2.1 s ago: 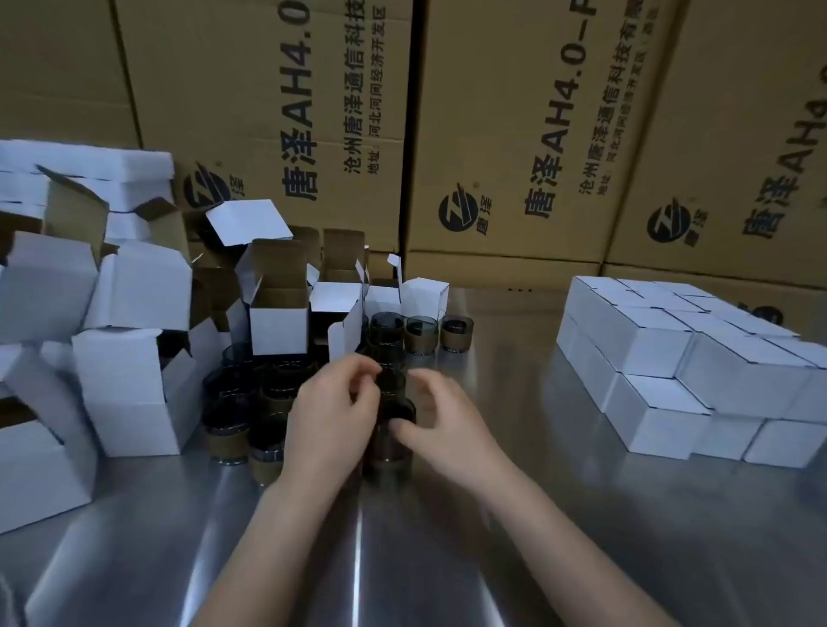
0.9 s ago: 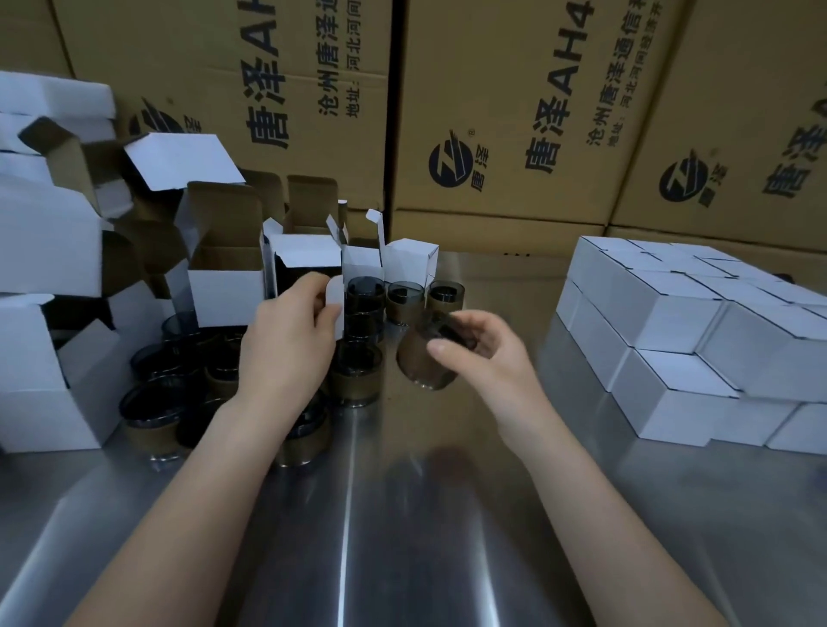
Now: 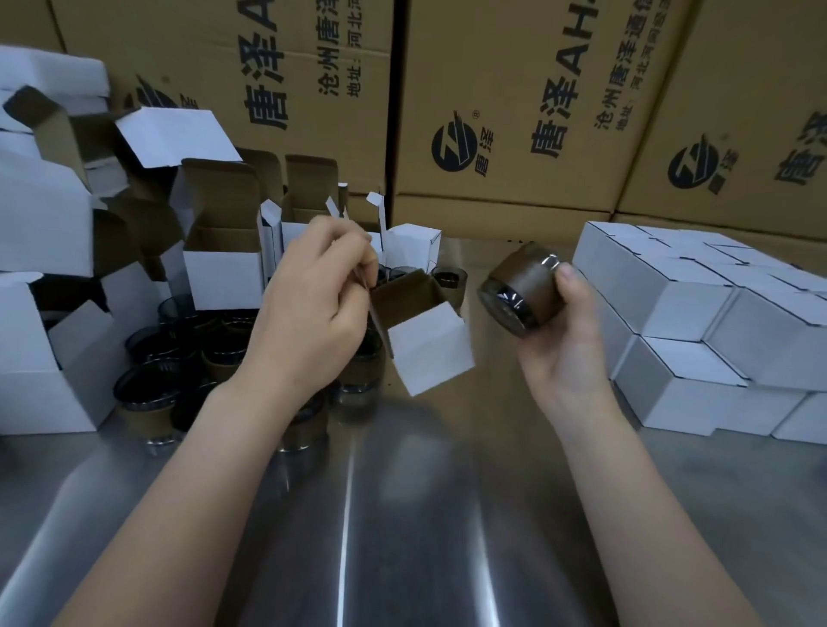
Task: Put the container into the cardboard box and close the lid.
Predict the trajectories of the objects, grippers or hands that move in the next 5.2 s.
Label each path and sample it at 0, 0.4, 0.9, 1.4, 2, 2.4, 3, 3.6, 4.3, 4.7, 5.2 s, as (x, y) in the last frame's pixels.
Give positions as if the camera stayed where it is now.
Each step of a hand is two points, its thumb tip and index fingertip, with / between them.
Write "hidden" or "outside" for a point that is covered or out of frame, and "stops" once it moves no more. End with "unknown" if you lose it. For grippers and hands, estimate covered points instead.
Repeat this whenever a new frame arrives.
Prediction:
dark glass cup with brown sleeve: (523, 290) (493, 306) (463, 314) (479, 307) (451, 298) (453, 311) (438, 328) (430, 339) (427, 350) (431, 349) (440, 355)
small white cardboard box: (420, 331) (424, 367) (421, 365) (421, 361) (436, 377) (436, 374) (433, 378) (435, 377) (438, 377) stops
left hand: (347, 278)/(365, 284) (363, 282)/(405, 285) (424, 332)/(394, 259) (450, 382)/(413, 328) (438, 385)/(417, 328) (438, 386)/(404, 334) (440, 383)/(403, 333) (438, 384)/(405, 334) (438, 385)/(407, 333) (436, 385)/(408, 326) (428, 380)/(420, 307)
right hand: (550, 267)/(527, 267) (509, 282)/(482, 280) (477, 298)/(470, 288) (501, 289)/(474, 278) (471, 293)/(466, 279) (449, 321)/(463, 275) (426, 346)/(453, 280) (424, 353)/(439, 302) (432, 361)/(435, 327) (427, 355)/(433, 323) (470, 322)/(466, 313)

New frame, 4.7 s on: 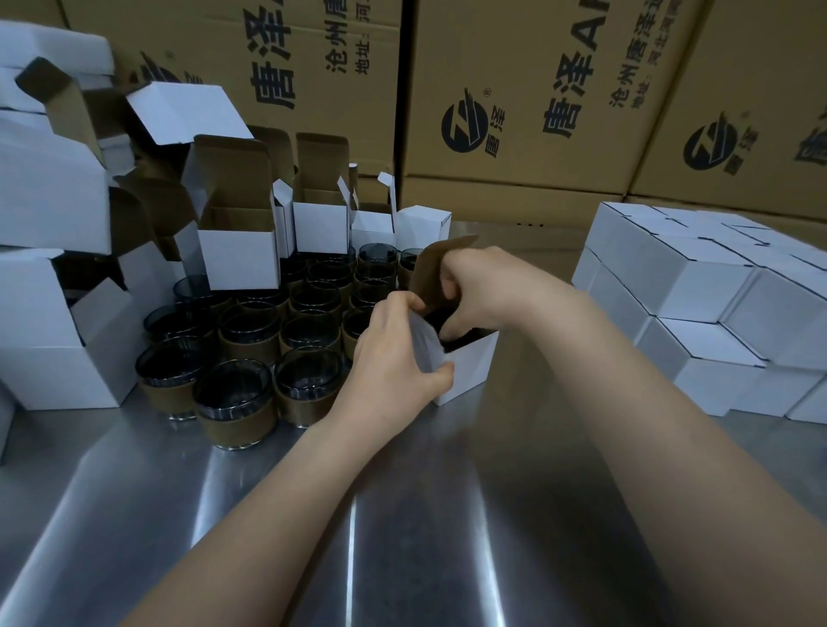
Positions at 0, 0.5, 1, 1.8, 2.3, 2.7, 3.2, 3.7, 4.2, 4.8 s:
left hand: (452, 364)/(424, 305) (444, 359)/(435, 287) (428, 338)/(433, 313) (412, 324)/(442, 315) (431, 342)/(440, 321) (428, 343)/(450, 320) (428, 347)/(459, 324) (441, 366)/(457, 332) (440, 356)/(457, 320) (431, 359)/(457, 300)
right hand: (443, 335)/(449, 302) (485, 302)/(480, 293) (462, 324)/(464, 279) (482, 317)/(452, 304) (464, 344)/(455, 308) (474, 343)/(457, 313) (473, 326)/(454, 321) (462, 338)/(452, 323) (475, 333)/(472, 323) (437, 355)/(470, 309)

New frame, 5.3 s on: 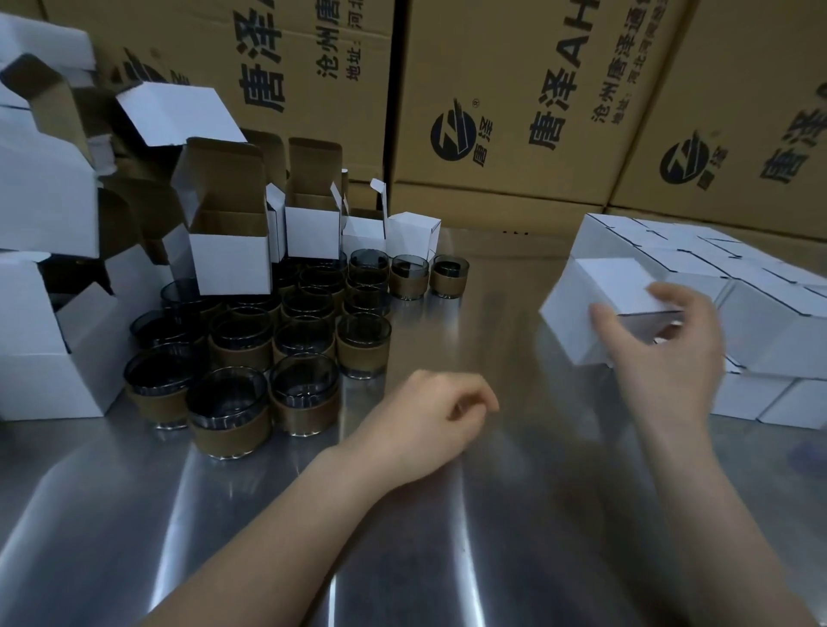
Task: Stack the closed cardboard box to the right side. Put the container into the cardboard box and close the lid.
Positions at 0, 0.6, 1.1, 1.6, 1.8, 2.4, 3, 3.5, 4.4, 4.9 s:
small white cardboard box: (607, 310) (712, 323) (709, 320) stops
dark glass cup with brown sleeve: (363, 344) (363, 344) (363, 344) (363, 344) (363, 343) (363, 342) (369, 344) (454, 331) (490, 313) (499, 308)
small white cardboard box: (230, 240) (230, 240) (230, 240) (230, 240) (230, 240) (232, 242) (282, 228) (393, 271) (414, 336) (424, 349)
left hand: (478, 406)/(498, 412) (511, 443)/(523, 447) (512, 443)/(523, 447) (446, 339)/(454, 342) (375, 278)/(389, 276) (250, 226)/(223, 208) (295, 216)/(263, 171) (410, 271)/(366, 207) (425, 336)/(389, 280) (437, 349)/(406, 281)
right hand: (599, 303)/(645, 285) (695, 301)/(740, 292) (701, 300)/(747, 293) (445, 320)/(435, 301) (368, 352)/(385, 308) (361, 358)/(376, 315) (362, 357)/(383, 309) (461, 331)/(474, 299) (504, 294)/(478, 289) (502, 292)/(485, 286)

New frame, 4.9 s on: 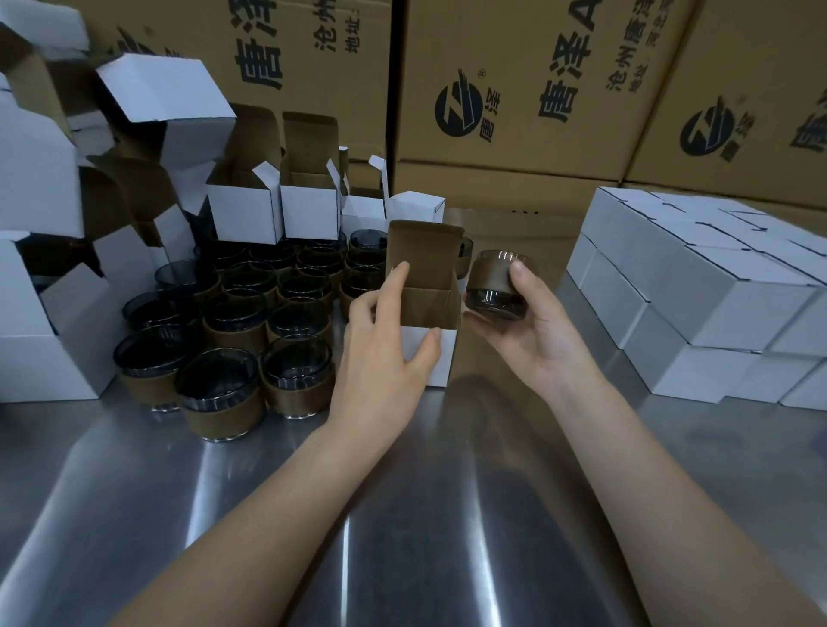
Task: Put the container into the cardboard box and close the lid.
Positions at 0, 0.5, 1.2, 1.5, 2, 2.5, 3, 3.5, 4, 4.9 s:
dark glass cup with brown sleeve: (499, 284) (524, 252) (456, 264) (465, 276) (464, 294) (454, 315) (444, 326) (446, 334) (443, 332) (451, 335)
small white cardboard box: (421, 330) (428, 336) (446, 347) stops
left hand: (434, 329)/(402, 258) (452, 341)/(400, 256) (473, 351)/(422, 272) (472, 355)/(417, 276) (476, 363)/(423, 277) (473, 366)/(427, 264) (474, 365)/(426, 263) (475, 363)/(425, 262) (472, 361)/(426, 263) (428, 303)/(431, 264)
right hand: (503, 268)/(487, 264) (546, 245)/(516, 232) (456, 297)/(476, 237) (460, 307)/(477, 233) (456, 325)/(466, 260) (447, 337)/(448, 289) (445, 353)/(462, 319) (448, 344)/(449, 313) (433, 353)/(461, 312) (474, 299)/(467, 287)

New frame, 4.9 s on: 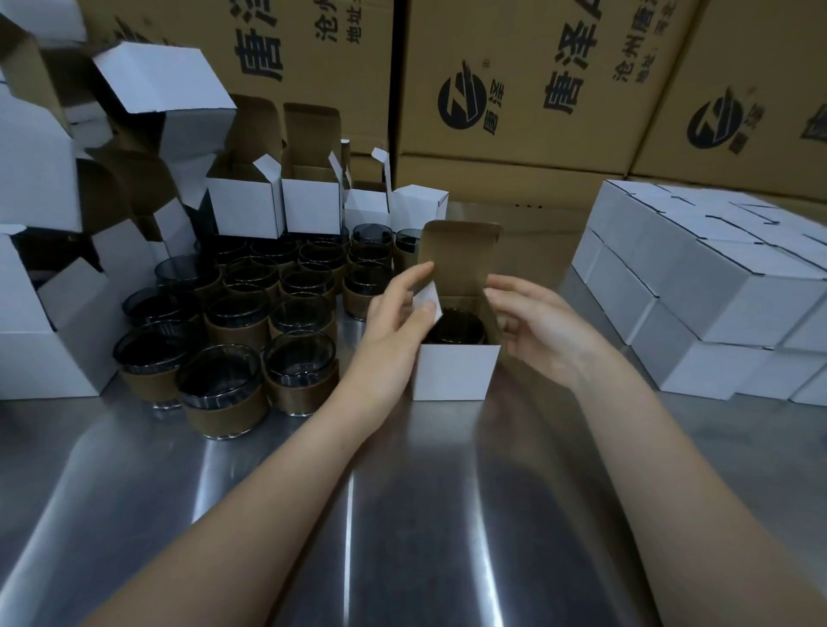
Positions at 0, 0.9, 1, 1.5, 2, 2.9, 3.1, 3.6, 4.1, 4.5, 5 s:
left hand: (434, 298)/(436, 258) (440, 321)/(435, 282) (440, 322)/(437, 285) (440, 319)/(438, 302) (436, 297)/(445, 309) (459, 322)/(447, 300) (463, 321)/(451, 298) (456, 332)/(449, 302) (453, 340)/(447, 300) (450, 346)/(459, 311) (448, 335)/(455, 301)
right hand: (480, 294)/(473, 281) (474, 305)/(465, 290) (476, 305)/(466, 291) (484, 311)/(459, 301) (470, 328)/(457, 301) (462, 332)/(454, 299) (462, 340)/(452, 302) (471, 307)/(455, 303) (462, 323)/(455, 306) (462, 326)/(456, 306) (461, 324)/(453, 298)

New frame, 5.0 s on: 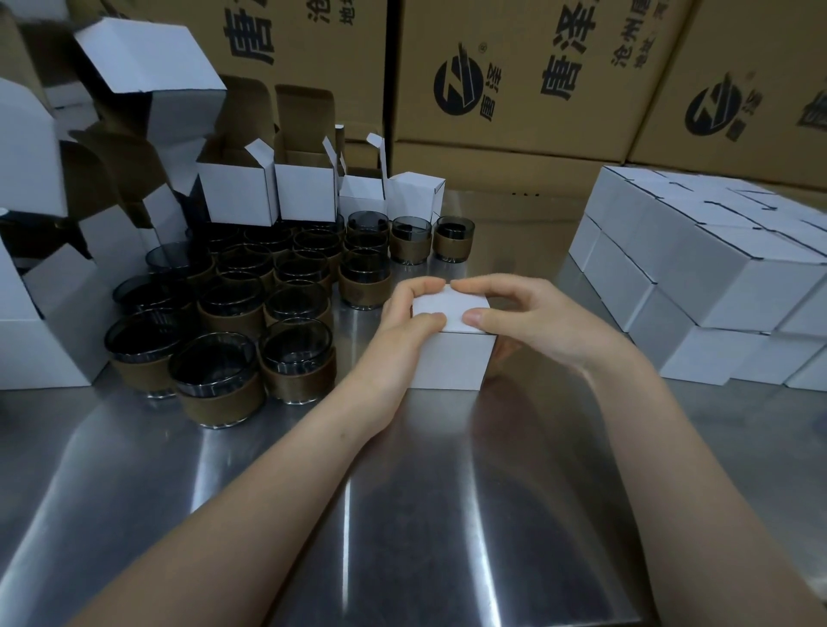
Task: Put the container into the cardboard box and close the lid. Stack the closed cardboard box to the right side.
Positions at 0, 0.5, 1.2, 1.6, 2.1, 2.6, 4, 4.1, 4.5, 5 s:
small white cardboard box: (452, 339) (441, 320) (497, 268) (531, 242) (549, 236) (552, 236) (548, 227) stops
dark glass cup with brown sleeve: (364, 281) (364, 281) (364, 281) (364, 281) (364, 281) (364, 281) (373, 282) (383, 283) (423, 297) (420, 307)
left hand: (446, 321)/(453, 288) (456, 304)/(408, 269) (496, 371)/(505, 377) (519, 393)/(525, 400) (516, 400)/(526, 406) (514, 395)/(524, 402) (488, 358)/(485, 370) (489, 354)/(486, 364) (470, 322)/(479, 326) (108, 118)/(29, 28)
right hand: (459, 311)/(451, 285) (461, 309)/(445, 302) (498, 262)/(516, 248) (535, 231)/(548, 235) (537, 237)/(574, 220) (538, 243)/(575, 212) (362, 283)/(384, 258) (371, 286)/(393, 261) (415, 310)/(435, 287) (409, 311)/(434, 278)

